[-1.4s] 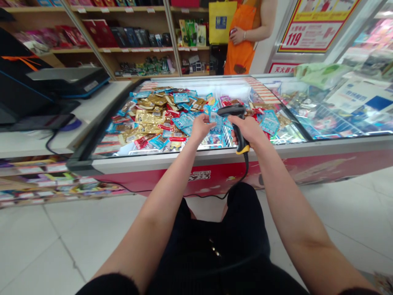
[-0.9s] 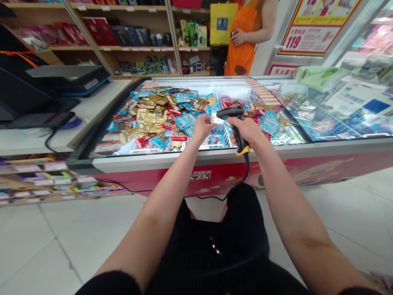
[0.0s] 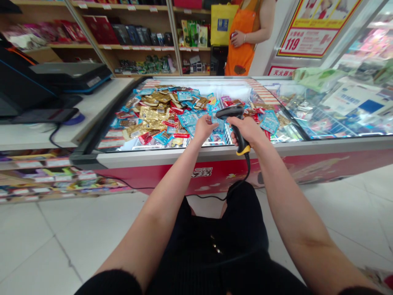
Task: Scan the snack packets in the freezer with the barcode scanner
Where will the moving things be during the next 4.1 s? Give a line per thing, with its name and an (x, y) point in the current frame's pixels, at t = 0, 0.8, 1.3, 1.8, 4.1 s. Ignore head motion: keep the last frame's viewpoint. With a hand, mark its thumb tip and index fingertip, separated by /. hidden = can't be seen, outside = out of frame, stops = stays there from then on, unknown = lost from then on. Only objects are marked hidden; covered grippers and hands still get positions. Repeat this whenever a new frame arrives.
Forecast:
black and yellow barcode scanner: (236, 126) (240, 133) (237, 131) (235, 128) (230, 117)
blue snack packet: (218, 122) (220, 127) (220, 130) (219, 133) (211, 120)
left hand: (217, 124)/(213, 121) (219, 131)/(213, 128) (219, 134)/(213, 131) (219, 135)/(212, 132) (212, 123)/(209, 120)

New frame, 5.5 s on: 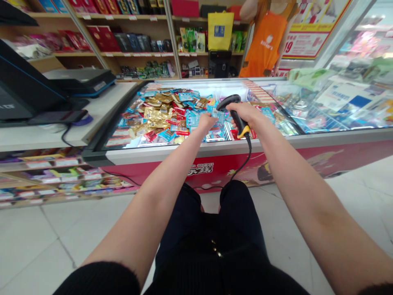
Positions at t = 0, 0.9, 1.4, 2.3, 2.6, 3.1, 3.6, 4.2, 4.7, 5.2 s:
black and yellow barcode scanner: (235, 113) (248, 114) (251, 114) (219, 117) (224, 119) (260, 125) (265, 129) (253, 122) (251, 122) (247, 121)
blue snack packet: (218, 117) (228, 116) (229, 116) (186, 119) stops
red and brown snack packet: hidden hidden hidden hidden hidden (241, 134) (239, 119) (229, 117) (227, 116) (223, 116)
left hand: (219, 120)/(218, 118) (227, 118)/(225, 118) (228, 118)/(227, 117) (184, 119)/(179, 112) (188, 116)/(183, 109) (242, 131)/(237, 125) (238, 128)/(234, 122) (227, 124)/(225, 121) (226, 124)/(223, 121) (223, 124)/(219, 120)
right hand: (226, 109)/(226, 113) (241, 109)/(243, 114) (244, 109)/(245, 114) (211, 111)/(214, 116) (216, 114)/(218, 119) (254, 118)/(255, 123) (260, 122)/(260, 127) (249, 114)/(249, 121) (246, 114)/(247, 121) (242, 113)/(242, 119)

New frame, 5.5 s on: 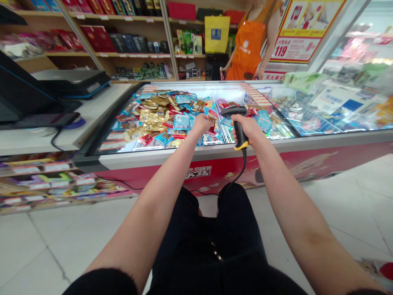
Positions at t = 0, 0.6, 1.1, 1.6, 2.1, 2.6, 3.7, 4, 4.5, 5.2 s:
black and yellow barcode scanner: (237, 125) (210, 123) (217, 128) (266, 126) (283, 119) (275, 119) (236, 126) (224, 125) (219, 125) (207, 123)
red and brown snack packet: (212, 116) (169, 115) hidden hidden hidden hidden hidden hidden hidden hidden
red and gold snack packet: hidden hidden hidden hidden hidden hidden (210, 120) (203, 122) (201, 122) (176, 116)
left hand: (212, 126)/(209, 120) (170, 119)/(163, 109) (185, 115)/(176, 105) (233, 108)/(230, 104) (253, 107)/(250, 105) (255, 110)/(252, 114) (210, 123)/(207, 120) (200, 126)/(197, 123) (197, 127)/(194, 125) (178, 123)/(174, 117)
right hand: (232, 117)/(232, 123) (204, 116)/(206, 122) (210, 121)/(212, 126) (262, 122)/(260, 125) (280, 115)/(280, 118) (271, 115)/(271, 117) (231, 118)/(230, 123) (219, 116)/(217, 125) (213, 117)/(213, 124) (200, 115)/(199, 122)

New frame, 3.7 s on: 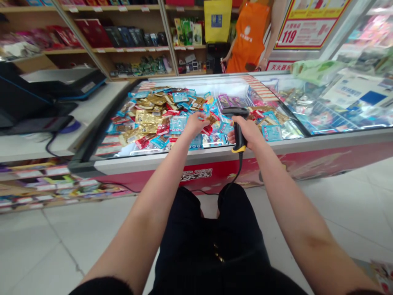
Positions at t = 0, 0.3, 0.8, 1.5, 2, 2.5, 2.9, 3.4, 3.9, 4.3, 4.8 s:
black and yellow barcode scanner: (238, 127) (225, 126) (219, 127) (205, 125) (201, 132) (239, 131) (260, 138) (257, 138) (253, 140) stops
red and gold snack packet: (210, 120) (201, 122) (200, 123) (173, 117) (155, 129) hidden hidden hidden hidden hidden hidden
blue snack packet: hidden hidden hidden hidden hidden (225, 131) (232, 129) (229, 120) (225, 122) stops
left hand: (209, 123)/(206, 119) (199, 127)/(196, 124) (196, 128)/(193, 126) (174, 124)/(171, 118) (160, 132)/(155, 129) (195, 121)/(192, 115) (236, 136)/(225, 126) (227, 127)/(226, 114) (223, 122)/(220, 117) stops
right hand: (232, 119)/(231, 124) (218, 117)/(216, 126) (212, 119)/(212, 127) (197, 116)/(196, 124) (193, 123)/(194, 129) (234, 123)/(234, 128) (255, 129)/(254, 135) (251, 131)/(253, 136) (245, 136)/(247, 144) stops

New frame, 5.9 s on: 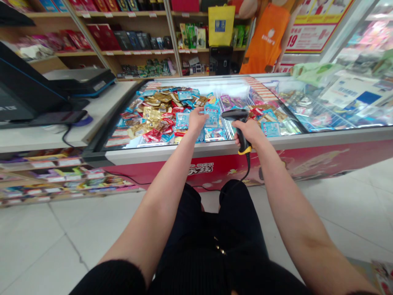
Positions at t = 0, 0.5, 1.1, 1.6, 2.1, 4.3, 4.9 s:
black and yellow barcode scanner: (239, 128) (225, 127) (232, 131) (258, 133) (267, 136) (238, 125) (228, 124)
blue snack packet: (211, 115) (171, 119) (170, 121) stops
blue snack packet: hidden hidden hidden (242, 128) (244, 126) hidden (192, 113)
left hand: (208, 118)/(208, 111) (169, 114)/(161, 102) (180, 112)/(174, 107) (224, 114)/(223, 113) (244, 132)/(236, 122) unknown
right hand: (232, 125)/(235, 129) (219, 123)/(221, 128) (226, 127)/(228, 132) (251, 128)/(253, 133) (261, 132)/(263, 138) (231, 121)/(232, 126) (222, 120)/(223, 126)

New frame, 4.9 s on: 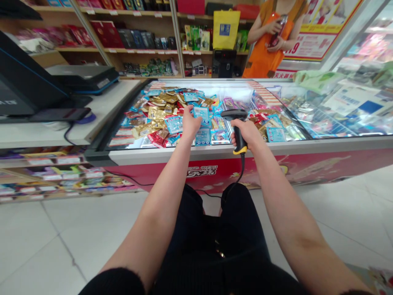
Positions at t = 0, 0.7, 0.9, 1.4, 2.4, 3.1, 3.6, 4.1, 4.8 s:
black and yellow barcode scanner: (237, 128) (231, 131) (245, 133) (270, 138) (261, 137) (250, 130) (241, 128) (235, 131) (235, 132)
blue snack packet: (201, 116) (180, 115) hidden hidden hidden hidden hidden hidden hidden
red snack packet: hidden hidden hidden (246, 130) (236, 127) (225, 117) (217, 117) (185, 102) hidden
left hand: (199, 120)/(194, 107) (185, 116)/(181, 110) (206, 115)/(203, 108) (250, 128)/(235, 121) (231, 134)/(231, 124) (224, 128)/(225, 121) (218, 127)/(218, 120) (187, 110)/(180, 97) (187, 109)/(179, 101)
right hand: (231, 124)/(232, 129) (226, 127)/(227, 132) (240, 128)/(241, 133) (263, 133)/(264, 140) (254, 132)/(256, 139) (244, 126)/(245, 133) (235, 124)/(236, 131) (229, 125)/(230, 132) (230, 128)/(230, 132)

